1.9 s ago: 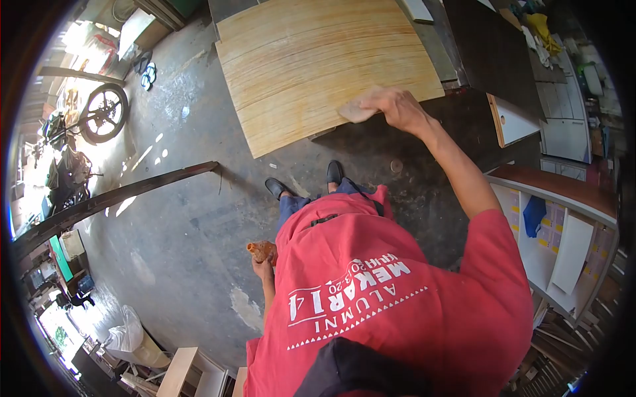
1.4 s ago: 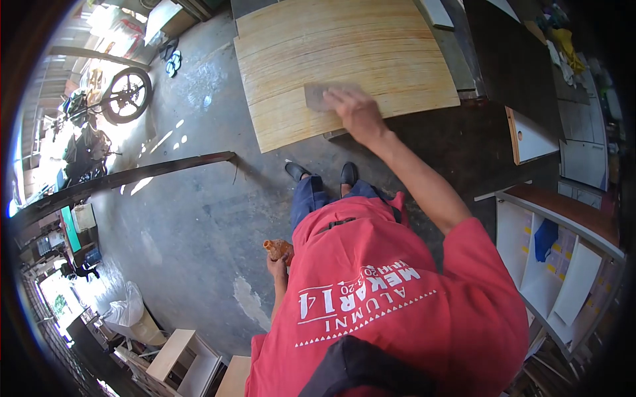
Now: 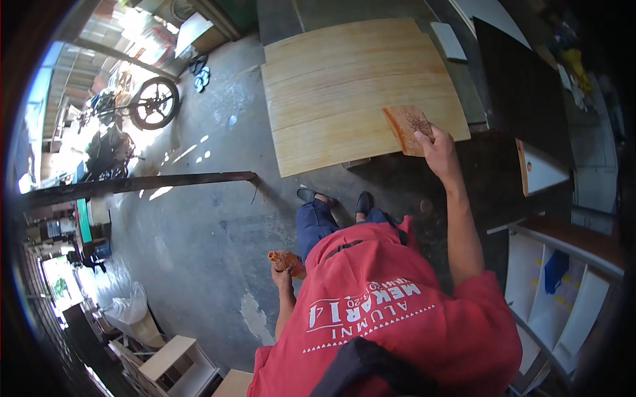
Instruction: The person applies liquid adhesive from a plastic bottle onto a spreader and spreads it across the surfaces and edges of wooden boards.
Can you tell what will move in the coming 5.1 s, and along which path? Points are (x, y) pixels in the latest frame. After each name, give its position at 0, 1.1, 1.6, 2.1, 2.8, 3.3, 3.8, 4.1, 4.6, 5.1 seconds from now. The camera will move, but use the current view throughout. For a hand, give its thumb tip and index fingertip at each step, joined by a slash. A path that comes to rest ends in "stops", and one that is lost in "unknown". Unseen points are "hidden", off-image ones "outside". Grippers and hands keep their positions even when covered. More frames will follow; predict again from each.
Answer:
orange plastic adhesive bottle: (288, 264) (272, 256) (273, 252) (293, 266) (279, 251) (322, 239) (327, 226) (311, 214) (297, 201) (303, 198)
flat glue-stained spreader: (408, 129) (307, 47) (266, 63) (288, 148) (421, 146) (329, 129) (433, 158) (380, 151) (432, 113) (378, 28)
left hand: (292, 264)/(280, 258) (275, 255)/(267, 251) (274, 252)/(266, 249) (297, 265)/(287, 262) (280, 255)/(266, 245) (320, 251)/(326, 223) (326, 241)/(328, 210) (308, 225)/(311, 198) (295, 214)/(289, 186) (308, 210)/(293, 185)
right hand: (417, 132)/(415, 126) (312, 47)/(314, 48) (277, 60)/(268, 62) (304, 142)/(294, 144) (436, 156)/(426, 148) (347, 123)/(339, 123) (445, 170)/(435, 159) (394, 159)/(390, 150) (432, 117)/(429, 113) (382, 33)/(384, 35)

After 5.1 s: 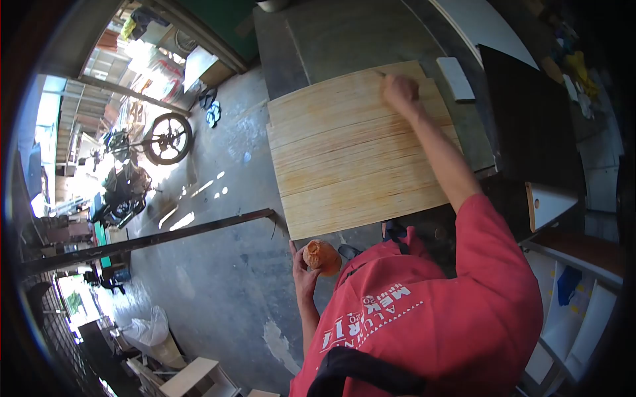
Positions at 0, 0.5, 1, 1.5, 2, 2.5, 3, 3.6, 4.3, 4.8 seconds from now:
orange plastic adhesive bottle: (321, 258) (319, 256) (316, 262) (292, 282) (263, 292) (238, 302) (224, 267) (232, 234) (220, 232) (205, 249)
flat glue-stained spreader: (384, 77) (313, 89) (287, 159) (273, 217) (297, 257) (310, 269) (318, 234) (312, 208) (281, 211) (271, 176)
left hand: (325, 269)/(311, 246) (324, 266)/(310, 244) (320, 273)/(306, 251) (293, 291)/(276, 271) (259, 295)/(250, 272) (243, 303)/(238, 284) (231, 270)/(224, 243) (239, 236)/(235, 204) (223, 235)/(221, 204) (205, 255)/(196, 236)
right hand: (388, 83)/(391, 84) (319, 92)/(322, 94) (295, 160)/(293, 160) (280, 210)/(275, 208) (300, 257)/(296, 248) (311, 268)/(310, 263) (323, 232)/(316, 225) (323, 214)/(312, 205) (290, 218)/(281, 204) (272, 180)/(277, 175)

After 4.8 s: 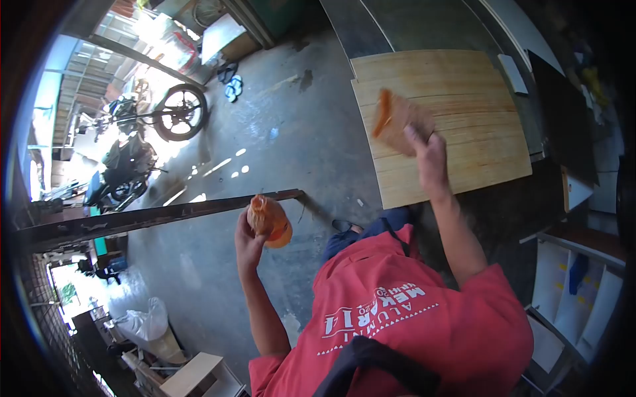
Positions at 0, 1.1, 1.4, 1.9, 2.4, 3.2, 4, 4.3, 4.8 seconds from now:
orange plastic adhesive bottle: (269, 221) (286, 271) (282, 255) (282, 257) (285, 263) (285, 260) (283, 254) (285, 252) (287, 260)
flat glue-stained spreader: (401, 123) (382, 53) (382, 65) (385, 57) (362, 54) (389, 60) (369, 59) (377, 68) (392, 67)
left hand: (271, 229)/(256, 205) (292, 275)/(281, 265) (282, 259)/(272, 248) (284, 262)/(274, 250) (288, 269)/(277, 257) (287, 264)/(276, 253) (285, 259)/(275, 247) (288, 256)/(277, 245) (290, 265)/(280, 254)
right hand: (408, 127)/(404, 124) (397, 58)/(386, 49) (396, 66)/(384, 60) (397, 60)/(389, 55) (375, 55)/(366, 50) (404, 56)/(392, 55) (378, 59)/(370, 56) (388, 66)/(379, 66) (393, 70)/(396, 70)

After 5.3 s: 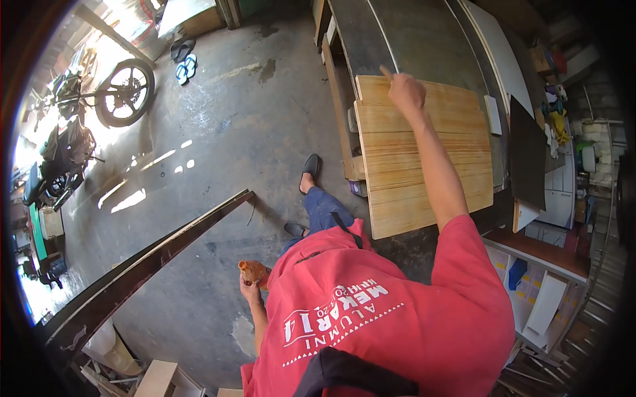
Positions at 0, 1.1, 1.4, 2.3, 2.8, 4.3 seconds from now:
orange plastic adhesive bottle: (255, 274) (256, 280) (258, 287) (256, 278) (259, 276) (259, 261)
flat glue-stained spreader: (389, 74) (369, 86) (374, 79) (374, 97) (359, 116) (354, 235)
left hand: (259, 280)/(244, 268) (263, 287)/(248, 276) (266, 291)/(251, 282) (265, 285)/(250, 274) (267, 283)/(253, 274) (263, 271)/(243, 251)
right hand: (390, 81)/(392, 83) (376, 84)/(375, 81) (388, 81)/(380, 74) (386, 97)/(377, 93) (367, 121)/(358, 113) (368, 233)/(358, 218)

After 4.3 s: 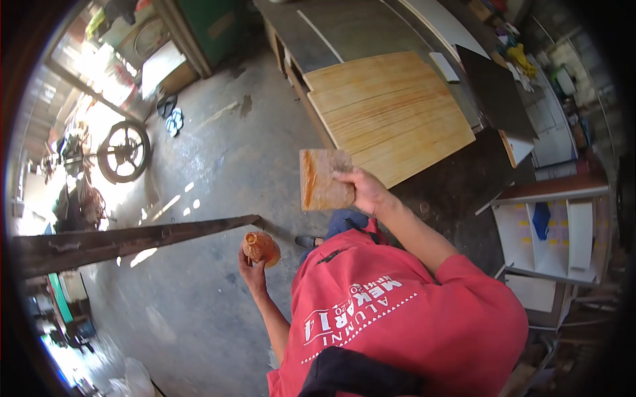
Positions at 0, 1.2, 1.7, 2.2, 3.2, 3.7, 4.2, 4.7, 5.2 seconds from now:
orange plastic adhesive bottle: (260, 249) (482, 200) (467, 171) (480, 166) (500, 160) (507, 162) (508, 161) (477, 164) (438, 193)
flat glue-stained spreader: (326, 180) (500, 188) (486, 150) (492, 158) (492, 165) (502, 161) (503, 160) (496, 152) (486, 132)
left hand: (265, 257)/(244, 242) (482, 212)/(480, 182) (464, 180)/(463, 156) (487, 159)/(470, 155) (503, 155)/(486, 147) (509, 158)/(493, 149) (509, 157)/(494, 146) (484, 163)/(465, 151) (446, 204)/(428, 180)
right hand: (336, 172)/(326, 165) (503, 195)/(500, 189) (486, 159)/(484, 147) (498, 158)/(493, 156) (497, 164)/(488, 164) (506, 165)/(499, 161) (505, 165)/(500, 159) (498, 160)/(500, 150) (490, 138)/(486, 130)

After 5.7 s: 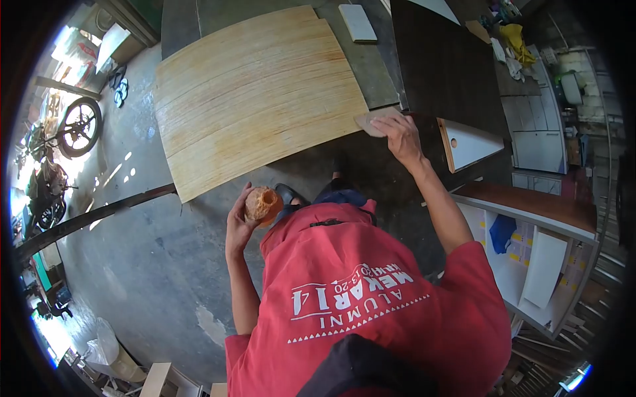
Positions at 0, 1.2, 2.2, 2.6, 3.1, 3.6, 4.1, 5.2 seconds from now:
orange plastic adhesive bottle: (262, 206) (261, 211) (261, 218) (262, 214) (258, 219) (255, 220) (251, 223) (246, 226)
flat glue-stained spreader: (378, 122) (388, 140) (382, 117) (369, 127) (376, 133) (360, 141) (330, 161) (331, 151)
left hand: (267, 218)/(255, 188) (262, 228)/(252, 197) (264, 231)/(254, 202) (264, 229)/(253, 200) (259, 233)/(249, 205) (257, 234)/(246, 207) (252, 240)/(240, 213) (251, 240)/(236, 215)
right hand: (386, 128)/(377, 121) (400, 137)/(388, 133) (382, 110)/(386, 108) (381, 128)/(371, 123) (388, 139)/(378, 132) (374, 144)/(362, 139) (340, 171)/(332, 159) (343, 153)/(329, 143)

